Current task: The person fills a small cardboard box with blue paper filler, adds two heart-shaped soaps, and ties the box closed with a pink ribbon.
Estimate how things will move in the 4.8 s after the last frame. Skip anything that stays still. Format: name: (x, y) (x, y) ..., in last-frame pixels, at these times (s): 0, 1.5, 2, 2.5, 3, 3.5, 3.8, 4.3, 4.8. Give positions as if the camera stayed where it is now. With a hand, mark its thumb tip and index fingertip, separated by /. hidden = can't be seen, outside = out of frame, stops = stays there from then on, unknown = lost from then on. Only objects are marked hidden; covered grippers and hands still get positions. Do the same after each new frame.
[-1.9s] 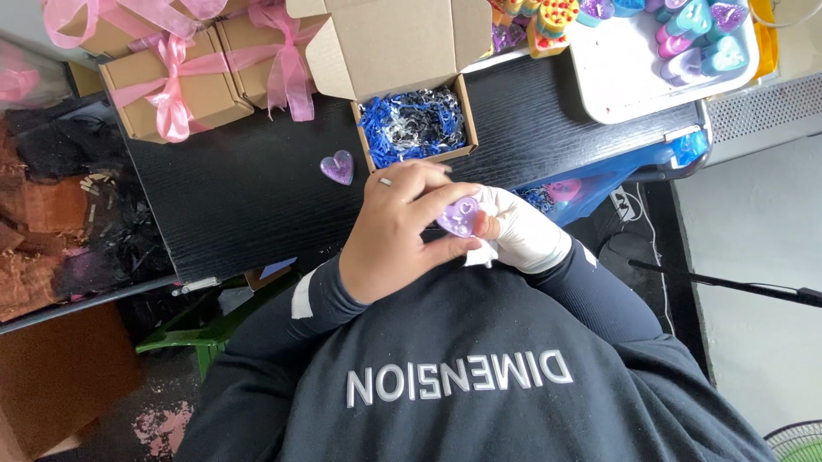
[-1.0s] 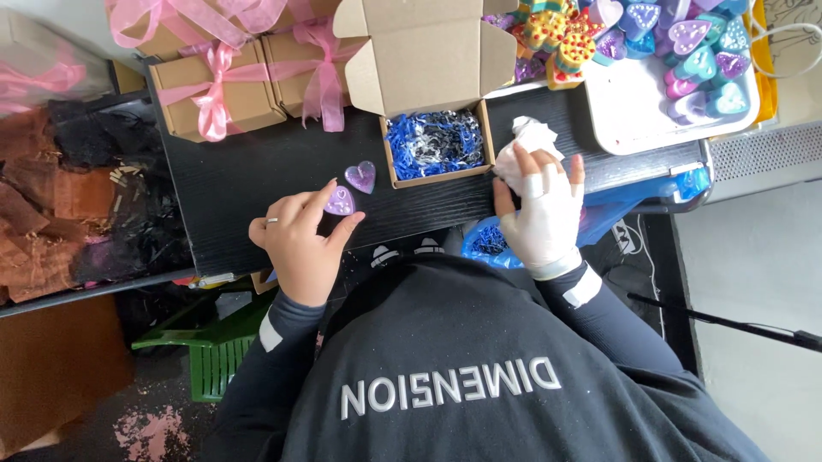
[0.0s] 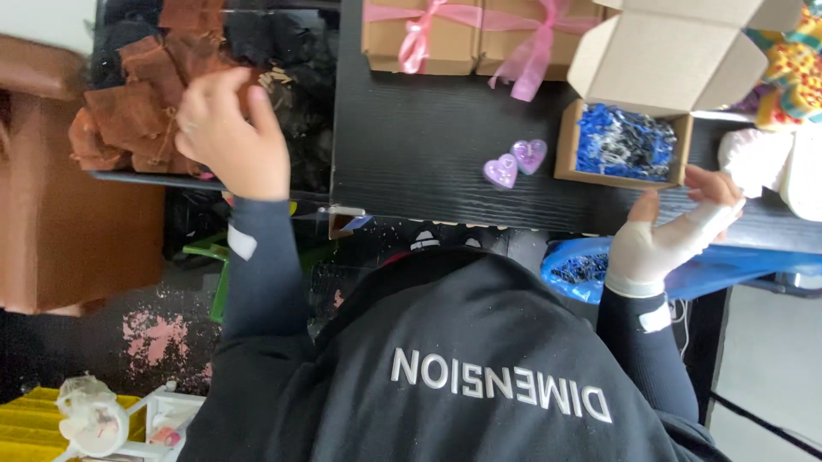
brown organza pouch: hidden (228, 85) (223, 74) (331, 100) (516, 199) (522, 277) (564, 274) (519, 280) (495, 246)
brown organza pouch: hidden hidden hidden (325, 183) (463, 251) (474, 258) (502, 264) (467, 260) (445, 234)
left hand: (264, 95)/(247, 76) (213, 83)/(198, 78) (213, 83)/(204, 91) (319, 108)/(327, 106) (501, 221)/(486, 222) (517, 222)/(521, 215) (542, 246)/(537, 223) (513, 242)/(506, 229) (482, 188)/(472, 171)
right hand: (648, 211)/(681, 183) (633, 180)/(656, 177) (632, 179)/(649, 174) (615, 190)/(626, 192) (537, 219)/(552, 193) (556, 236)/(559, 237) (544, 238)/(552, 236) (546, 258)/(553, 264) (530, 257)/(550, 258)

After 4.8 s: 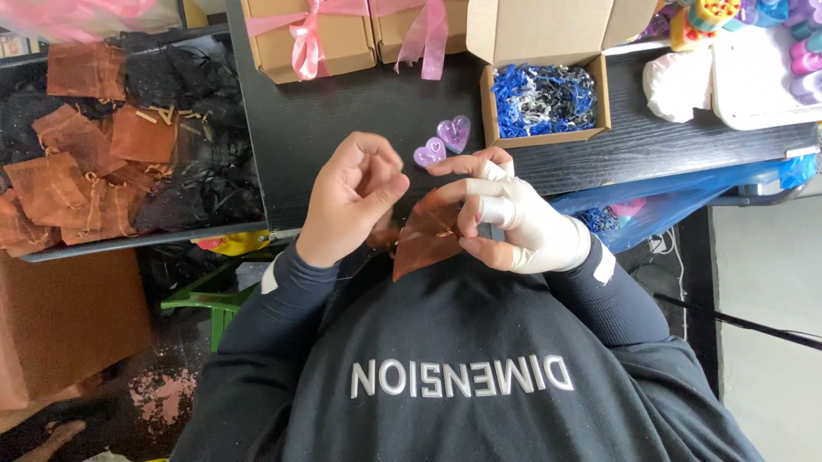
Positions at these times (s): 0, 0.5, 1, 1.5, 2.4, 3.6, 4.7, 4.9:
purple heart soap: (430, 154) (430, 154) (430, 154) (430, 154) (469, 197) (473, 185) (457, 177) (458, 177)
brown organza pouch: (428, 237) (402, 204) (357, 177) (334, 180) (406, 199) (465, 187) (467, 174) (467, 174)
left hand: (404, 183)/(396, 167) (421, 225)/(416, 171) (394, 182)/(361, 139) (374, 192)/(352, 151) (415, 225)/(417, 172) (475, 211)/(470, 160) (480, 197)/(475, 150) (483, 202)/(476, 150)
right hand: (464, 240)/(482, 237) (425, 224)/(434, 219) (408, 242)/(413, 160) (498, 187)/(489, 189) (452, 221)/(473, 173) (462, 218)/(479, 158) (479, 184)/(514, 162) (480, 188)/(498, 177)

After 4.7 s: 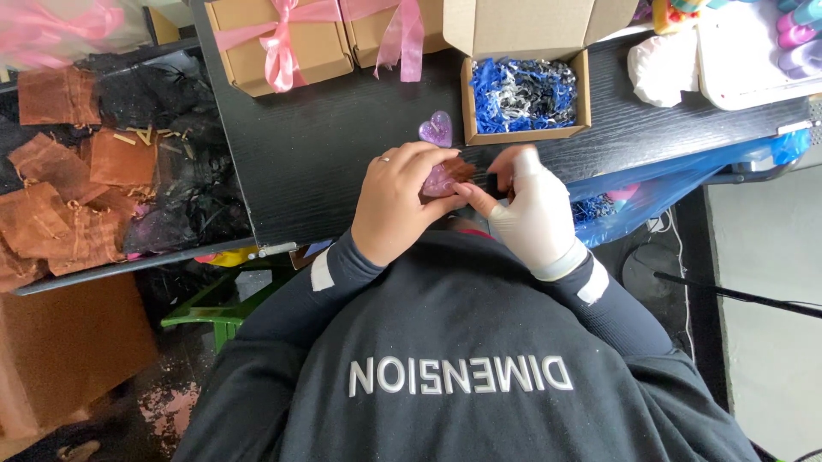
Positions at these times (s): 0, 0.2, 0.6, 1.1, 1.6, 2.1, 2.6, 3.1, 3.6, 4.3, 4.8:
purple heart soap: (438, 182) (440, 182) (447, 182) (448, 193) (448, 195) (453, 187) (464, 187) (522, 106) (470, 95) stops
brown organza pouch: (448, 178) (448, 178) (449, 187) (453, 188) (453, 187) (454, 184) (470, 181) (528, 97) (472, 91) stops
brown organza pouch: hidden hidden hidden hidden hidden hidden hidden hidden hidden (574, 153) (539, 173)
left hand: (463, 201)/(454, 154) (466, 206)/(455, 154) (433, 166)/(439, 146) (432, 169)/(447, 130) (410, 167)/(416, 131) (428, 162)/(422, 132) (474, 165)/(463, 159) (543, 67)/(525, 69) (548, 91)/(537, 79) (543, 167)/(530, 165) (509, 192)/(507, 188)
right hand: (461, 188)/(495, 164) (463, 191)/(481, 179) (469, 173)/(479, 169) (472, 178)/(474, 174) (501, 167)/(509, 166) (522, 158)/(529, 157) (555, 152)/(576, 127) (554, 141)/(567, 132) (592, 143)/(608, 112) (598, 184)/(632, 83) (580, 178)/(583, 170)

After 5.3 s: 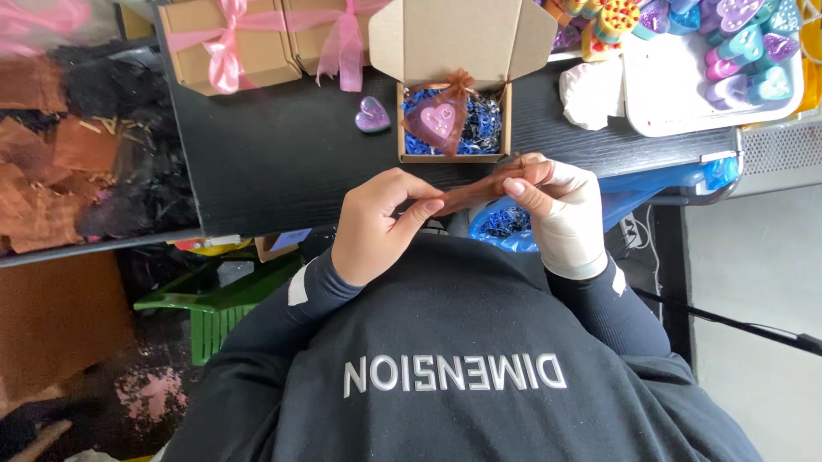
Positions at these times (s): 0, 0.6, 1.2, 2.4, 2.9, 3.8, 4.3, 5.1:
purple heart soap: (372, 115) (372, 115) hidden (452, 179) (423, 176) (386, 172) (385, 175) (383, 180)
brown organza pouch: (473, 193) (355, 201) (298, 199) (417, 184) (421, 189) (405, 172) (407, 176) (391, 180)
left hand: (440, 202)/(431, 197) (374, 238)/(369, 142) (313, 218)/(292, 149) (419, 206)/(431, 128) (415, 202)/(436, 128) (424, 193)/(427, 125) (416, 151)/(418, 112) (362, 127)/(348, 82)
right hand: (509, 185)/(511, 190) (376, 237)/(385, 213) (349, 134)/(329, 101) (453, 208)/(456, 165) (420, 212)/(429, 161) (423, 179)/(423, 141) (422, 179)/(421, 150) (448, 189)/(450, 159)

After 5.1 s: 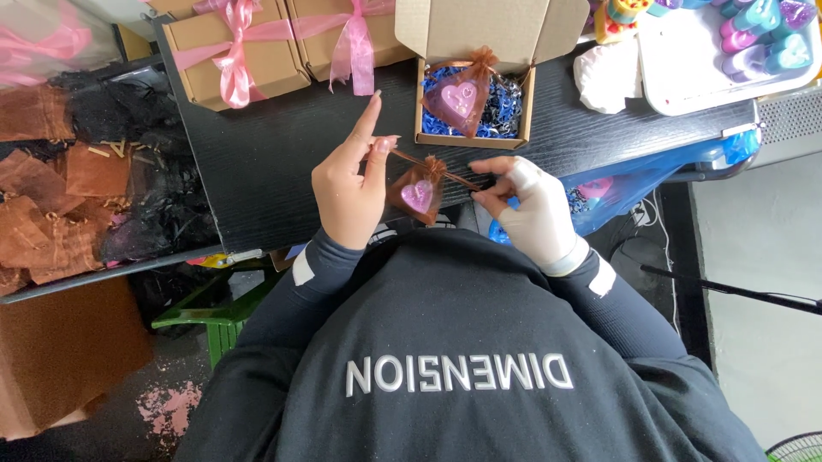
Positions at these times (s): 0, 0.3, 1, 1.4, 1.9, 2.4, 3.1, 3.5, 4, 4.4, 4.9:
purple heart soap: (459, 99) (459, 99) (459, 99) (459, 99) (436, 142) (438, 138) (442, 146) stops
purple heart soap: (416, 196) (417, 198) (523, 124) (493, 133) (470, 142) (474, 141) (473, 150) stops
brown organza pouch: (460, 96) (460, 96) (460, 96) (460, 96) (439, 136) (442, 132) (446, 138) stops
brown organza pouch: (419, 191) (417, 191) (529, 122) (497, 129) (475, 130) (482, 131) (476, 139) stops
small cardboard box with blue filler: (474, 104) (474, 104) (478, 104) (457, 142) stops
left hand: (387, 139)/(372, 95) (392, 156)/(381, 109) (439, 148)/(439, 124) (436, 183)/(429, 174) (453, 170)/(431, 114) (450, 156)/(432, 121) (445, 161)/(442, 130) stops
right hand: (476, 196)/(477, 166) (430, 184)/(441, 141) (548, 114)/(570, 109) (514, 119)/(537, 119) (476, 135)/(503, 122) (520, 130)/(524, 117) (505, 159)/(502, 140) (501, 168)/(496, 148) (495, 178)/(542, 123) (486, 170)/(508, 166) (467, 213)/(493, 156)

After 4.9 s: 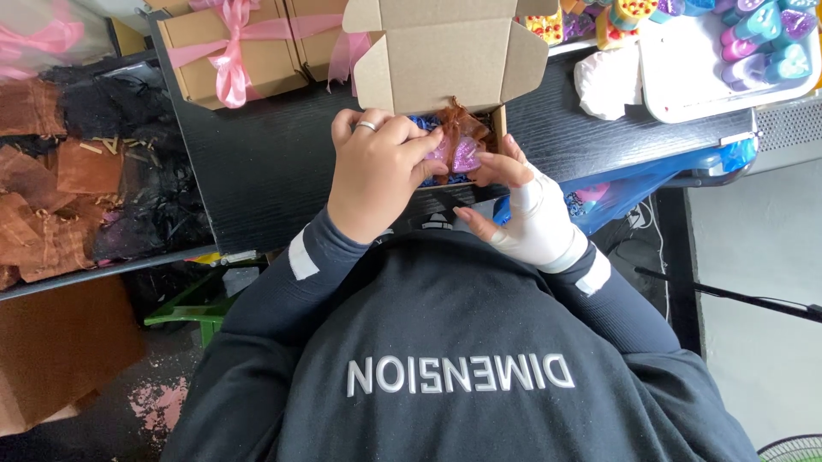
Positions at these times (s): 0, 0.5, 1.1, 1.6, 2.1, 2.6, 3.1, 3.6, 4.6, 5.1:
purple heart soap: (438, 150) (436, 153) (441, 154) (436, 154) (428, 156) (431, 165) (429, 175) (426, 175) hidden hidden
purple heart soap: (466, 154) (468, 151) (469, 156) (465, 160) (465, 163) (474, 176) (473, 183) (470, 181) hidden hidden
brown organza pouch: (443, 141) (441, 142) (443, 146) (437, 150) (428, 152) (430, 163) (428, 172) (425, 172) hidden hidden
brown organza pouch: (470, 144) (471, 141) (470, 150) (465, 155) (468, 153) (476, 166) (476, 175) (472, 174) hidden hidden
small cardboard box with blue filler: (450, 148) (449, 147) (452, 150) (451, 152) (446, 153) (450, 165) (451, 174) (447, 173) (467, 208) (456, 188)
left hand: (445, 164)/(439, 133) (444, 165)/(438, 132) (438, 159)/(442, 134) (441, 169)/(434, 137) (434, 211)/(335, 96) (437, 212)/(391, 123) (433, 220)/(388, 125) (434, 221)/(392, 125) (447, 241)/(435, 187) (431, 218)/(372, 133)
right hand: (462, 216)/(487, 160) (450, 216)/(454, 157) (441, 189)/(471, 125) (435, 203)/(461, 124) (523, 135)/(562, 69) (496, 237)/(528, 111) (474, 230)/(508, 141) (466, 229)/(500, 148) (515, 229)/(509, 181) (479, 211)/(550, 116)

